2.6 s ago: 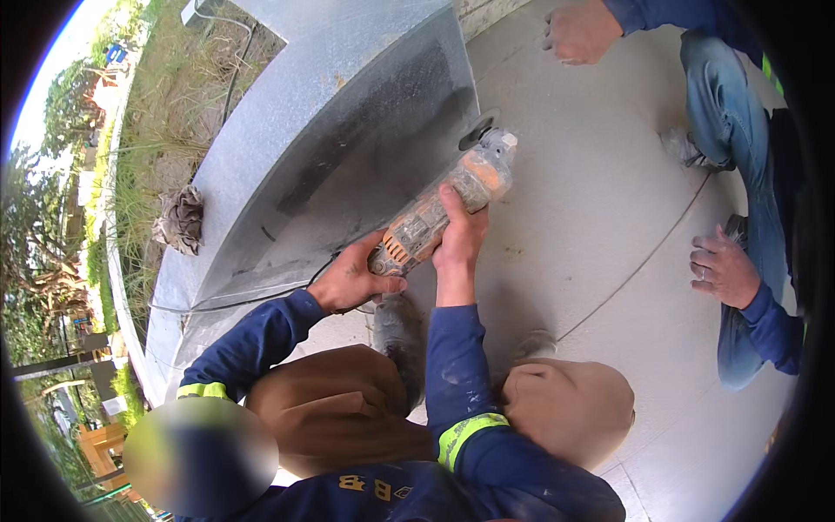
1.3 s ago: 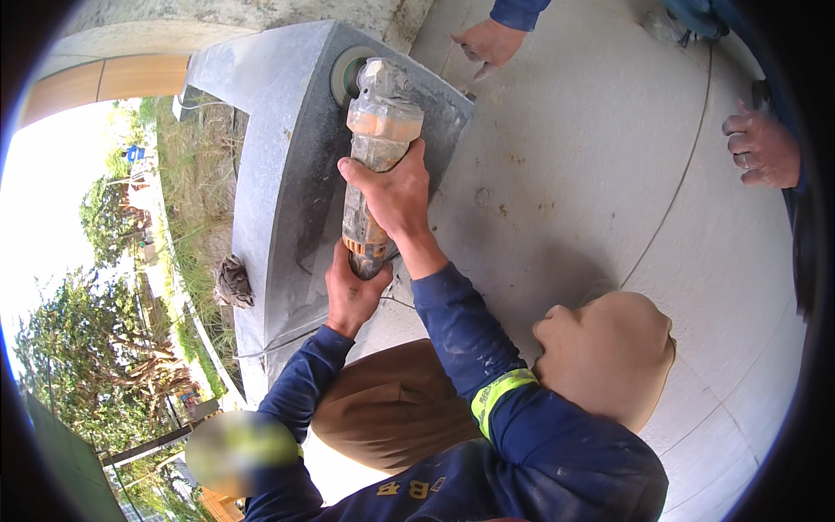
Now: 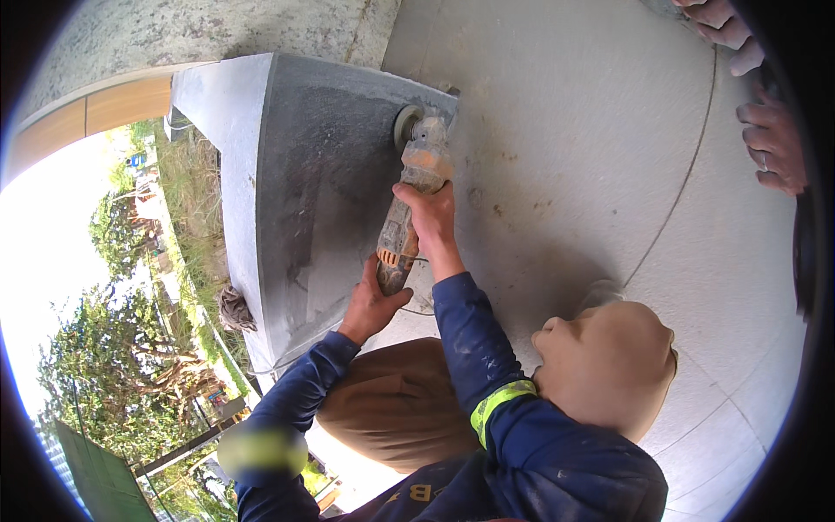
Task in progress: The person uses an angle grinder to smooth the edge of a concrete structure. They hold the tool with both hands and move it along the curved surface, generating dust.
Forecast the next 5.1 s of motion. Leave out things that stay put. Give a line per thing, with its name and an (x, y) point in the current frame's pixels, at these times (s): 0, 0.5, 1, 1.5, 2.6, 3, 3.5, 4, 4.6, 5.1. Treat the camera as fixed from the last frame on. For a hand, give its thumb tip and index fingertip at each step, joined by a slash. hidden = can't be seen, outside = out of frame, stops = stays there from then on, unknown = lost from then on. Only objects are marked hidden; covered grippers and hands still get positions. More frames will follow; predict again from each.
orange and gray angle grinder: (414, 196) (428, 186) (412, 190) (420, 188) (435, 187) (429, 188) (434, 192) (432, 188) (445, 180) (442, 187)
left hand: (409, 291)/(377, 252) (423, 294)/(393, 259) (407, 293)/(379, 258) (414, 288)/(382, 246) (334, 237)/(311, 209) (289, 225)/(232, 196) (288, 225)/(232, 196) (288, 225)/(232, 196) (287, 227)/(232, 199) (393, 264)/(365, 228)
right hand: (398, 184)/(421, 173) (412, 171)/(438, 164) (394, 175)/(425, 163) (404, 162)/(430, 154) (424, 156)/(443, 147) (419, 160)/(440, 150) (425, 163)/(441, 151) (426, 161)/(440, 150) (438, 152)/(448, 143) (437, 157)/(447, 149)

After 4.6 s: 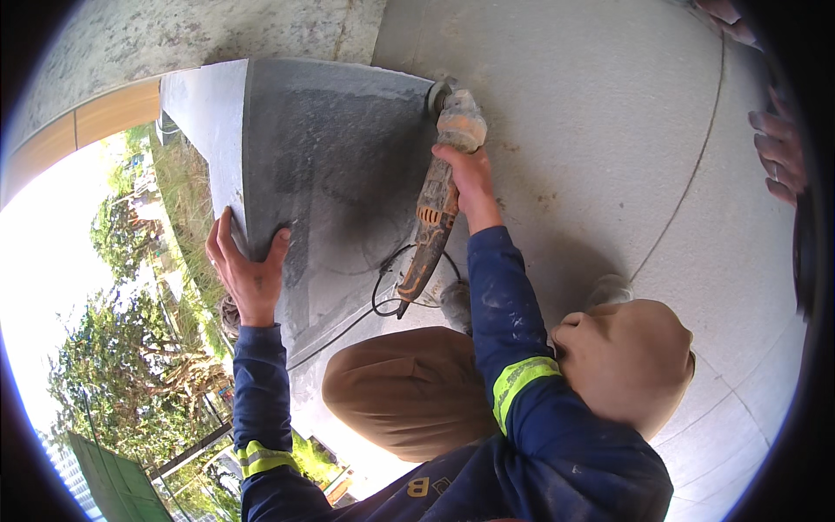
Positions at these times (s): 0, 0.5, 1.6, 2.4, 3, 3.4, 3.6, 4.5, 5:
orange and gray angle grinder: (445, 174) (443, 181) (428, 186) (438, 180) (440, 175) (442, 171) (443, 187) (470, 158) (461, 160)
left hand: (284, 233)/(225, 209) (395, 265)/(364, 229) (430, 256)/(396, 238) (438, 247)/(404, 229) (439, 244)/(405, 226) (441, 239)/(406, 223) (438, 258)/(405, 235) (472, 242)/(445, 216) (463, 251)/(432, 219)
right hand: (437, 145)/(447, 135) (436, 151)/(446, 141) (417, 160)/(439, 148) (430, 152)/(446, 141) (434, 150)/(446, 140) (437, 144)/(447, 136) (443, 160)/(447, 151) (473, 129)/(465, 130) (461, 133)/(455, 132)

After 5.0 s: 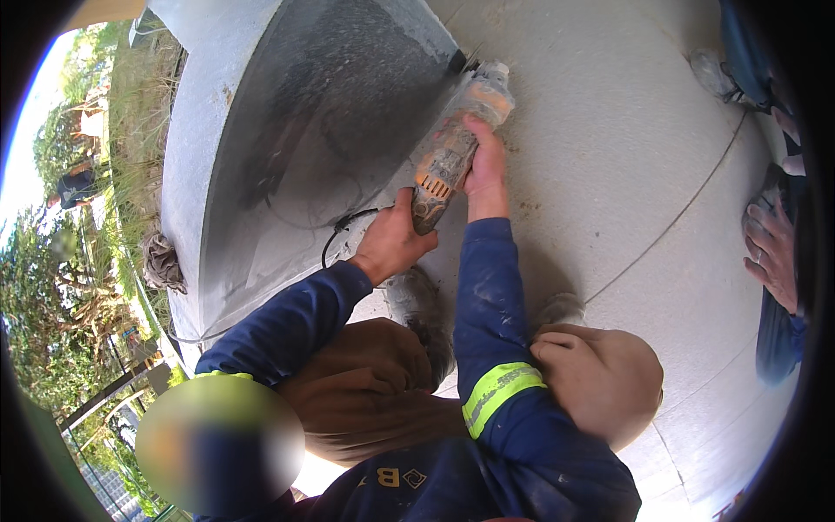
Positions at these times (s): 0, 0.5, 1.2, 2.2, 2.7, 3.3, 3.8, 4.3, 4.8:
orange and gray angle grinder: (459, 144) (427, 148) (396, 145) (385, 145) (376, 139) (369, 141) (364, 127) (309, 192) (352, 142)
left hand: (435, 237)/(407, 194) (401, 253)/(374, 207) (375, 258)/(353, 220) (362, 266)/(344, 228) (360, 262)/(337, 227) (356, 269)/(333, 234) (349, 262)/(329, 219) (311, 305)/(284, 279) (340, 266)/(319, 230)
right hand: (469, 116)/(458, 114) (428, 117)/(434, 105) (380, 120)/(417, 103) (367, 117)/(409, 109) (356, 107)/(404, 97) (346, 112)/(397, 99) (340, 94)/(396, 82) (263, 179)/(365, 121) (336, 98)/(413, 89)

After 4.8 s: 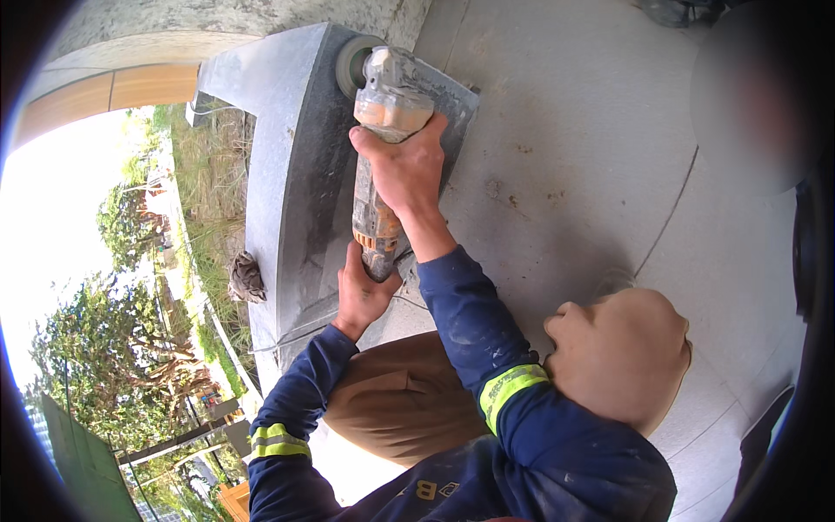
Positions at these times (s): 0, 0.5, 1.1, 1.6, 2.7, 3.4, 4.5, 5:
orange and gray angle grinder: (382, 163) (400, 157) (426, 158) (441, 161) (429, 160) (447, 164) (453, 170) (458, 167)
left hand: (394, 268)/(374, 241) (405, 262)/(388, 237) (422, 251)/(403, 229) (430, 250)/(410, 222) (425, 249)/(406, 228) (438, 248)/(415, 216) (445, 253)/(423, 222) (447, 247)/(426, 217)
right hand: (358, 129)/(412, 114) (381, 121)/(428, 114) (411, 124)/(448, 118) (433, 128)/(463, 129) (413, 127)/(449, 120) (437, 133)/(468, 133) (443, 141)/(471, 140) (451, 134)/(478, 135)

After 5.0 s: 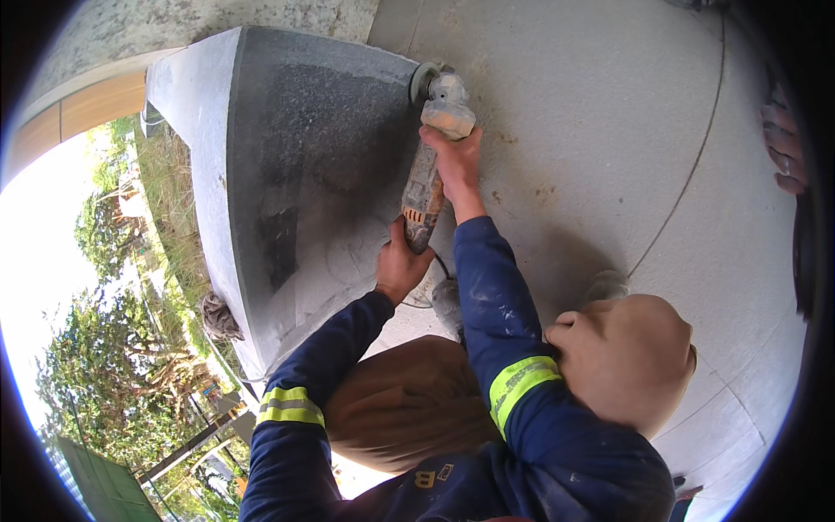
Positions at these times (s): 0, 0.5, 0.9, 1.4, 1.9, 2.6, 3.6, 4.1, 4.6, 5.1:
orange and gray angle grinder: (432, 161) (437, 167) (440, 161) (442, 165) (394, 227) (429, 231) (341, 210) (344, 196) (344, 221) (343, 211)
left hand: (426, 248)/(400, 216) (431, 258)/(405, 227) (435, 250)/(408, 218) (434, 253)/(408, 219) (379, 322)/(353, 283) (399, 319)/(375, 279) (372, 310)/(325, 281) (367, 304)/(331, 282) (274, 268)/(223, 243) (252, 279)/(226, 253)
right hand: (422, 126)/(453, 122) (428, 137)/(457, 129) (433, 128)/(458, 125) (435, 130)/(459, 129) (382, 201)/(419, 184) (428, 205)/(464, 173) (305, 194)/(361, 140) (310, 177)/(361, 132) (311, 198)/(364, 149) (308, 190)/(374, 137)

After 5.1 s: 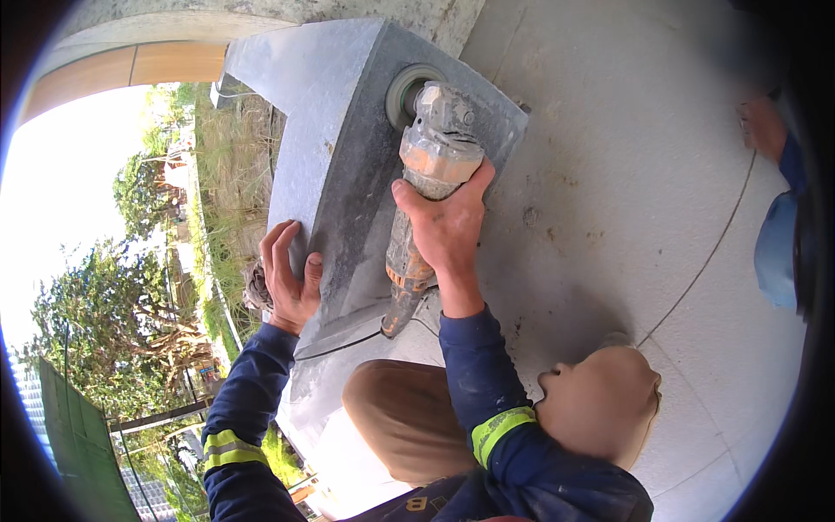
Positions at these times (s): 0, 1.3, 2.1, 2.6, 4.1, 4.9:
orange and gray angle grinder: (427, 209) (446, 203) (452, 200) (463, 201) (465, 199) (476, 207)
right hand: (402, 181)/(466, 151) (426, 172)/(481, 150) (434, 167)/(485, 146) (447, 167)/(497, 152) (449, 166)/(498, 152) (467, 171)/(507, 163)

